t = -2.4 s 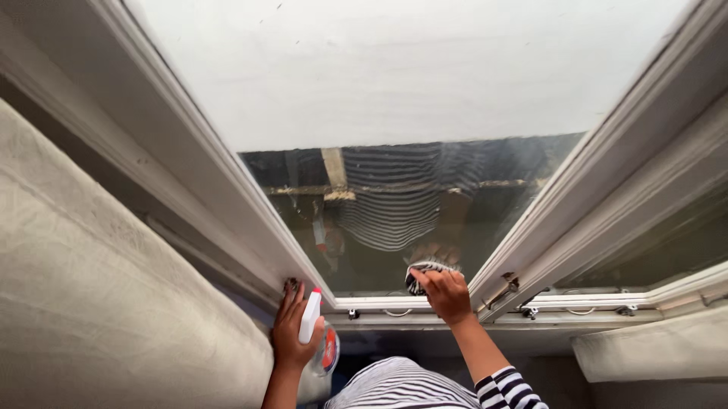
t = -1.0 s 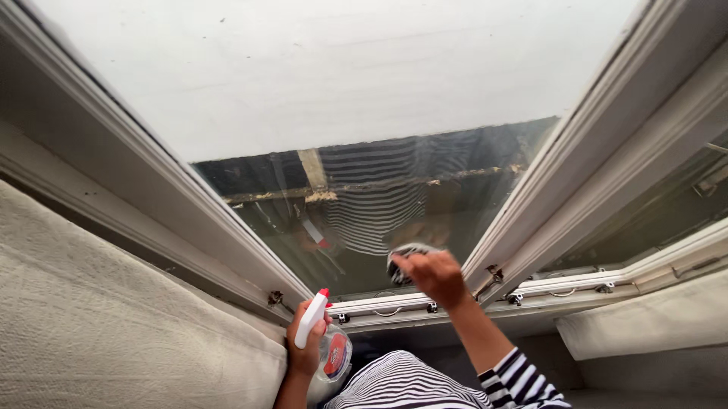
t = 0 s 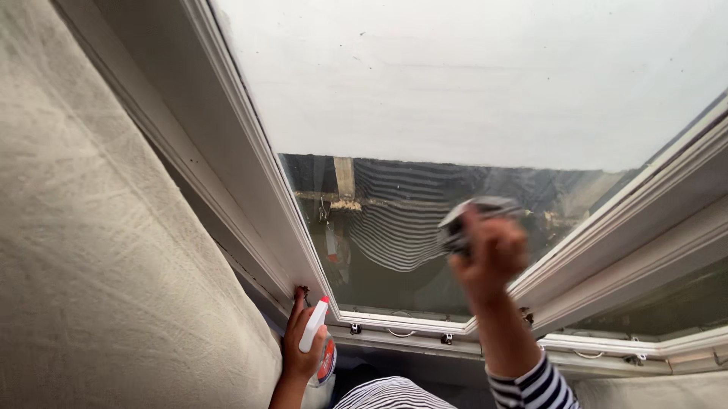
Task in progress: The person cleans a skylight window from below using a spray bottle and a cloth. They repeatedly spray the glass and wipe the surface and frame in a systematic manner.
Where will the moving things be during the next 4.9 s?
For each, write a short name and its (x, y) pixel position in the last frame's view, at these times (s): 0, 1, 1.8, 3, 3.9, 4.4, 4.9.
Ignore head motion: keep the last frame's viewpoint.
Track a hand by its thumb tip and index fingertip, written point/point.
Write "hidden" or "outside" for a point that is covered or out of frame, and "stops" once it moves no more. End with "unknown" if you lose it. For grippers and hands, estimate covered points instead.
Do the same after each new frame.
clear spray bottle with white and red trigger: (320, 349) (307, 347) (307, 354) (303, 347) (300, 352) (303, 356) (304, 357)
black and white checked cloth: (472, 224) (352, 238) (312, 205) (344, 258) (358, 268) (391, 287) (451, 242)
left hand: (321, 325)/(320, 308) (310, 325)/(309, 300) (314, 329)/(314, 314) (311, 324)/(312, 308) (308, 329)/(309, 312) stops
right hand: (457, 240)/(472, 208) (345, 241)/(332, 231) (311, 216)/(296, 206) (345, 265)/(327, 255) (347, 279)/(333, 268) (375, 300)/(358, 289) (428, 258)/(437, 239)

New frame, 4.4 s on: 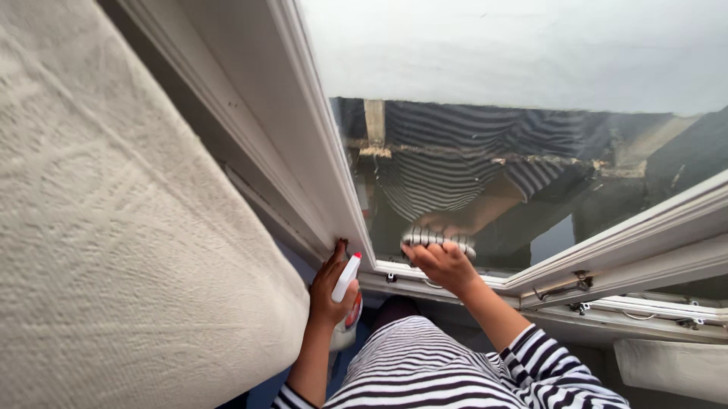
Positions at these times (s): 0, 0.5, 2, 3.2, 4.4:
clear spray bottle with white and red trigger: (347, 303) (348, 304) (354, 310) (353, 307) (337, 290)
black and white checked cloth: (438, 242) (520, 196) (508, 262) (462, 267) (703, 167)
right hand: (419, 253)/(403, 242) (491, 213)/(504, 191) (499, 268)/(503, 252) (452, 267)/(437, 259) (688, 175)/(715, 152)

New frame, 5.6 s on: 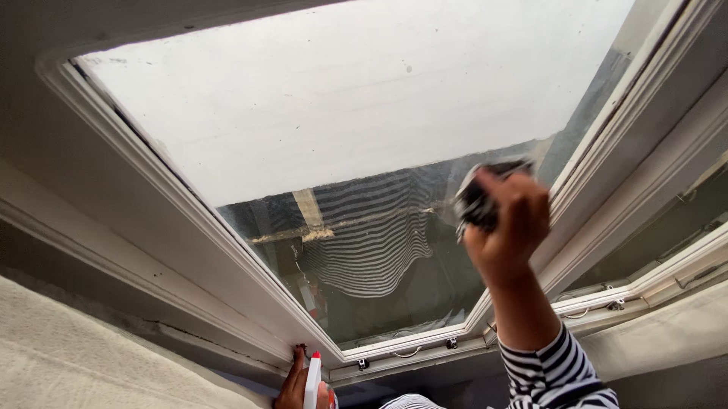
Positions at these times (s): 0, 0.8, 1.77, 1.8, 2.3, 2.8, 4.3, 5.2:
clear spray bottle with white and red trigger: (318, 391) (318, 402) (309, 407) (311, 407) outside outside (321, 395) (388, 392)
black and white checked cloth: (487, 194) (382, 245) (278, 220) (275, 227) (267, 241) (268, 268) (497, 209) (478, 293)
left hand: (321, 378)/(314, 365) (320, 381)/(308, 359) (314, 397)/(308, 385) (314, 398)/(309, 386) (310, 401)/(306, 381) (313, 401)/(306, 389) (323, 383)/(318, 364) (391, 378)/(383, 358)
right hand: (486, 198)/(488, 181) (368, 251)/(374, 243) (273, 242)/(259, 225) (270, 243)/(255, 226) (260, 253)/(247, 243) (257, 279)/(232, 274) (492, 216)/(494, 202) (471, 302)/(473, 287)

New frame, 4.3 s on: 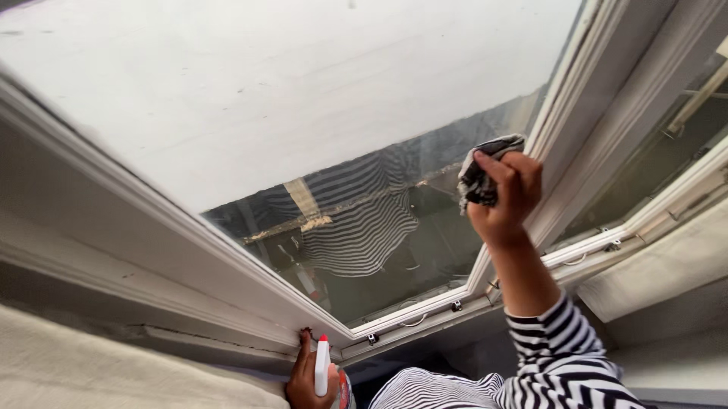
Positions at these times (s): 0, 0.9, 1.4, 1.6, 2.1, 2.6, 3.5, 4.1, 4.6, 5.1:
clear spray bottle with white and red trigger: (331, 381) (397, 368) (460, 343) (475, 349) (507, 327) (530, 323) (639, 276) (610, 331) (603, 351) (607, 348)
black and white checked cloth: (486, 172) (474, 259) (468, 295) (466, 290) (477, 269) (481, 277) (454, 300) (464, 304) (462, 305) (460, 294)
left hand: (332, 369)/(324, 351) (398, 354)/(388, 336) (462, 345)/(469, 326) (478, 350)/(488, 330) (532, 330)/(504, 285) (531, 330)/(499, 279) (482, 331)/(473, 309) (490, 336)/(483, 312) (490, 336)/(480, 311) (483, 323)/(449, 283)
right hand: (481, 180)/(481, 164) (468, 268)/(468, 254) (465, 299)/(472, 282) (480, 312)/(478, 295) (493, 356)/(522, 298) (526, 325)/(537, 273) (644, 257)/(651, 220) (605, 312)/(600, 287) (599, 337)/(597, 311) (597, 334)/(591, 309)

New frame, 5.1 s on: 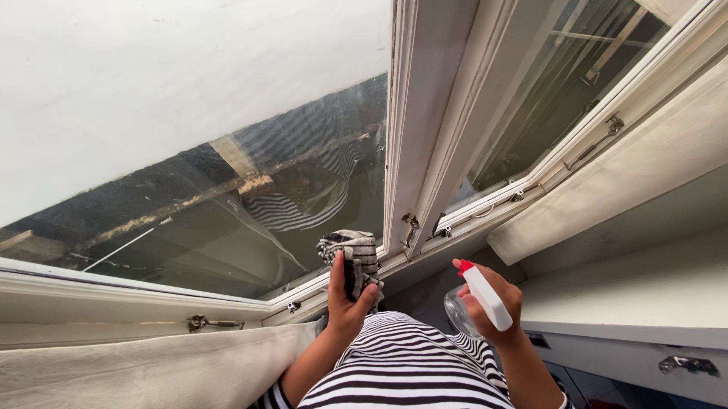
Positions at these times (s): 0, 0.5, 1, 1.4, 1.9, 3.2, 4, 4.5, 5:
clear spray bottle with white and red trigger: (474, 304) (441, 310) (438, 303) (400, 298) (354, 289) (349, 265) (355, 277) (359, 289) (353, 298)
black and white checked cloth: (353, 259) (388, 248) (436, 236) (413, 230) (451, 142) (464, 65) outside (452, 95) (424, 184)
left hand: (375, 285)/(341, 249) (393, 259)/(389, 236) (410, 298)/(395, 269) (420, 298)/(406, 259) (366, 291)/(358, 271) (364, 262)/(357, 252) (372, 283)/(362, 274) (375, 289)/(366, 273) (366, 300)/(362, 282)
right hand: (469, 291)/(465, 269) (453, 309)/(429, 285) (443, 303)/(441, 256) (385, 340)/(416, 258) (470, 150)/(467, 150) (474, 71)/(462, 43) outside (421, 95)/(423, 77) (410, 184)/(408, 177)

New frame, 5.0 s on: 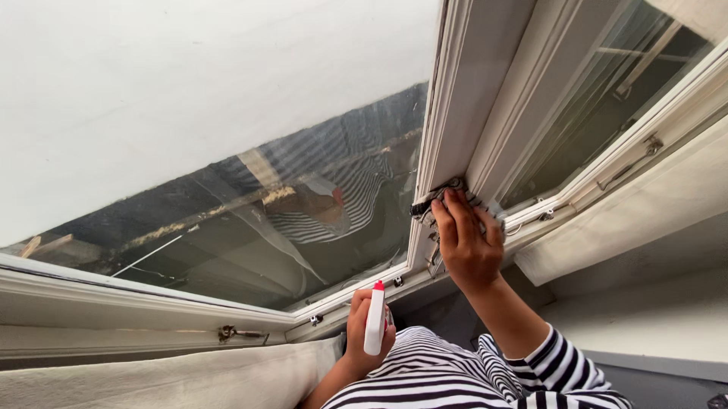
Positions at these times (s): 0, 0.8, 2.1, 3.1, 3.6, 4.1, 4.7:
black and white checked cloth: (455, 210) (505, 215) (492, 188) (477, 135) (461, 190) (480, 120) (565, 37)
left hand: (391, 325)/(387, 307) (389, 324)/(385, 305) (401, 321)/(397, 309) (397, 326)/(389, 309) (391, 322)/(384, 305) (400, 310)/(393, 310) (408, 325)/(405, 319)
right hand: (441, 210)/(438, 202) (516, 216)/(521, 204) (452, 201)/(456, 179) (453, 184)/(472, 127) (439, 200)/(436, 190) (461, 150)/(477, 117) (556, 79)/(607, 7)

